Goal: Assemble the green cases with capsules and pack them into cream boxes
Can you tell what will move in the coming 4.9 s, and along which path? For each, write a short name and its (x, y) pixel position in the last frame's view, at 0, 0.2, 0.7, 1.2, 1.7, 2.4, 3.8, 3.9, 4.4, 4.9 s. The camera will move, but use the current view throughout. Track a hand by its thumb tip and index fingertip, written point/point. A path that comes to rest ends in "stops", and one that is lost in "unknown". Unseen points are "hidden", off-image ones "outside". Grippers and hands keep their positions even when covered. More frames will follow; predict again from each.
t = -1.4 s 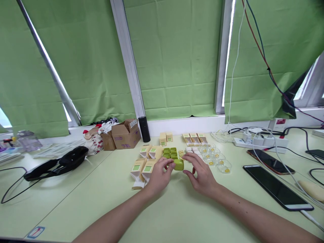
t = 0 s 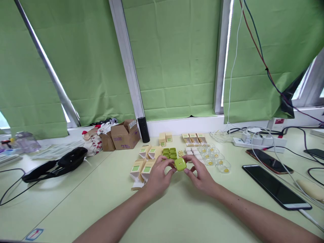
green plastic case: (180, 164) (180, 165) (180, 168) (172, 160) (172, 161) (173, 160) (175, 163) (175, 163) (176, 164) (177, 167)
small cream ring insert: hidden hidden hidden hidden hidden hidden (185, 161) (184, 161) (182, 163) (181, 167)
left hand: (175, 168)/(177, 164) (173, 169)/(177, 159) (173, 172)/(184, 162) (172, 165)/(171, 154) (175, 168)/(171, 155) (175, 167)/(171, 155) (175, 170)/(173, 157) (175, 170)/(173, 157) (176, 171)/(175, 158) (178, 174)/(178, 162)
right hand: (185, 169)/(182, 160) (185, 168)/(181, 160) (184, 169)/(178, 162) (186, 170)/(180, 167) (184, 172)/(179, 170) (186, 169)/(181, 172) (187, 156)/(187, 163) (186, 158)/(186, 162) (183, 164)/(183, 162) (183, 168)/(180, 167)

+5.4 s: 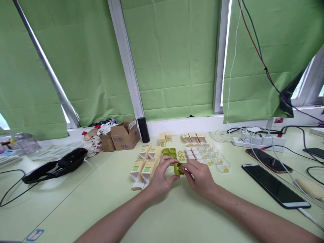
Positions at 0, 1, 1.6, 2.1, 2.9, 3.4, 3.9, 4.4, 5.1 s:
left hand: (178, 176)/(179, 164) (179, 178)/(181, 166) (178, 176)/(180, 164) (179, 174)/(179, 162) (176, 167)/(176, 170) stops
right hand: (185, 168)/(181, 169) (185, 169)/(181, 173) (185, 171)/(179, 169) (184, 173)/(177, 161) (185, 172)/(179, 162) stops

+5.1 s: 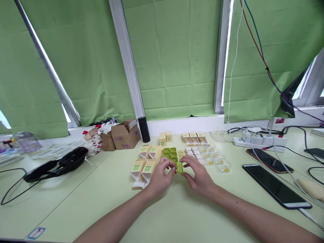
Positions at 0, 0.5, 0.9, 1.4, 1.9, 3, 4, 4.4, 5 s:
left hand: (176, 167)/(176, 171) (176, 167)/(175, 171) (176, 167)/(175, 171) (176, 167)/(175, 171) (176, 167)/(175, 171) (175, 166)/(174, 171) (180, 174)/(182, 161) stops
right hand: (185, 172)/(179, 163) (186, 172)/(179, 163) (185, 171)/(179, 162) (186, 171)/(179, 162) (186, 172)/(179, 162) (186, 170)/(180, 161) (185, 172)/(178, 169) stops

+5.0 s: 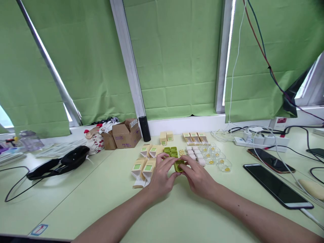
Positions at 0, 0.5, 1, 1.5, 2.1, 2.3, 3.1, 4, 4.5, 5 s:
green plastic case: (179, 166) (179, 165) (179, 165) (178, 161) (179, 166) (180, 167) (172, 157) (168, 156) stops
white capsule: (202, 161) (202, 161) (202, 161) (202, 161) (202, 161) (202, 161) hidden hidden hidden (192, 157)
left hand: (179, 171)/(181, 160) (180, 171)/(181, 158) (179, 170)/(180, 158) (170, 171)/(186, 163) (175, 170)/(187, 163) (175, 169)/(187, 163) (172, 161)/(170, 151) (165, 156)/(170, 154) stops
right hand: (186, 171)/(177, 168) (186, 169)/(178, 168) (185, 169)/(178, 167) (185, 162)/(186, 166) (184, 162)/(184, 168) (185, 161)/(184, 167) (195, 166)/(191, 160) (200, 166)/(197, 162) (204, 163)/(199, 161) (193, 158)/(190, 154)

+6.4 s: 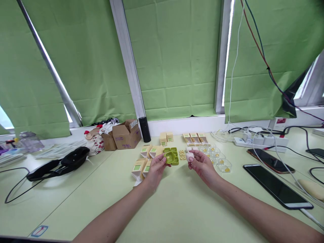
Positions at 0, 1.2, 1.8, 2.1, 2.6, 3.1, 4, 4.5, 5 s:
green plastic case: (169, 158) (173, 160) (173, 160) (174, 161) (176, 162) (176, 164) (175, 161) (177, 166) (178, 167)
white capsule: (190, 157) (187, 161) (183, 163) (184, 163) (182, 166) (182, 165) (184, 163) (183, 165) (183, 165)
left hand: (167, 158)/(171, 157) (173, 160)/(173, 155) (175, 160)/(173, 156) (176, 160)/(175, 157) (179, 164)/(176, 153) (179, 166)/(181, 159) (176, 167)/(175, 156) (177, 172)/(179, 161) (179, 173)/(181, 162)
right hand: (189, 157)/(190, 153) (184, 163)/(184, 157) (183, 166)/(180, 159) (183, 164)/(181, 159) (182, 166)/(178, 161) (183, 165)/(176, 160) (184, 164)/(182, 159) (183, 166)/(181, 161) (182, 167)/(179, 161)

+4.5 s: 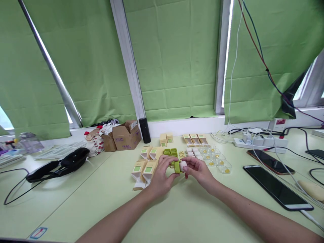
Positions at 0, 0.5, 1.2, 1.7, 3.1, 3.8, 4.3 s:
green plastic case: (177, 167) (178, 168) (178, 166) (175, 163) (180, 161) (178, 164) (178, 164)
left hand: (177, 173)/(179, 162) (179, 174)/(181, 163) (181, 172)/(181, 158) (180, 169)/(175, 153) (187, 162)/(186, 154) (185, 164)/(186, 155) (185, 165)/(183, 156)
right hand: (183, 168)/(181, 162) (182, 168)/(179, 162) (183, 165)/(180, 161) (181, 168)/(180, 163) (187, 166)/(181, 155) (186, 168)/(179, 156) (185, 170)/(179, 157)

